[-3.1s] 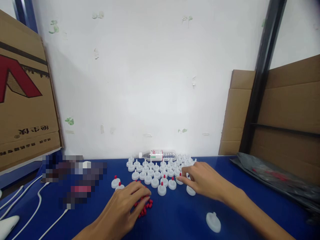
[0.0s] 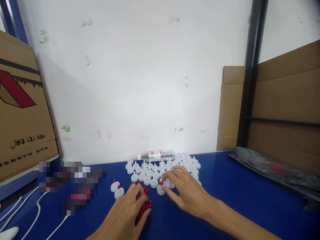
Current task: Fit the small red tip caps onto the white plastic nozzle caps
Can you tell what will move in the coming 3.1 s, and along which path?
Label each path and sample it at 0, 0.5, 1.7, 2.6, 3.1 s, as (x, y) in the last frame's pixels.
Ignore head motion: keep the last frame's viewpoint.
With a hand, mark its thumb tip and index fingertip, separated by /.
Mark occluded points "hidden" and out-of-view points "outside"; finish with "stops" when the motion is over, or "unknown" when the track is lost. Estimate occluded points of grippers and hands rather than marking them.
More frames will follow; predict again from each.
white plastic nozzle cap: (169, 183) (163, 203) stops
white plastic nozzle cap: hidden hidden (162, 190) (159, 204) (151, 189)
left hand: (146, 207)/(150, 205) (143, 204)/(148, 208) (146, 197)/(152, 198) (148, 202)/(153, 212) (142, 187)/(146, 187)
right hand: (166, 186)/(163, 183) (167, 182)/(168, 184) (165, 195)/(159, 185) (158, 213)/(151, 197) (160, 197)/(153, 182)

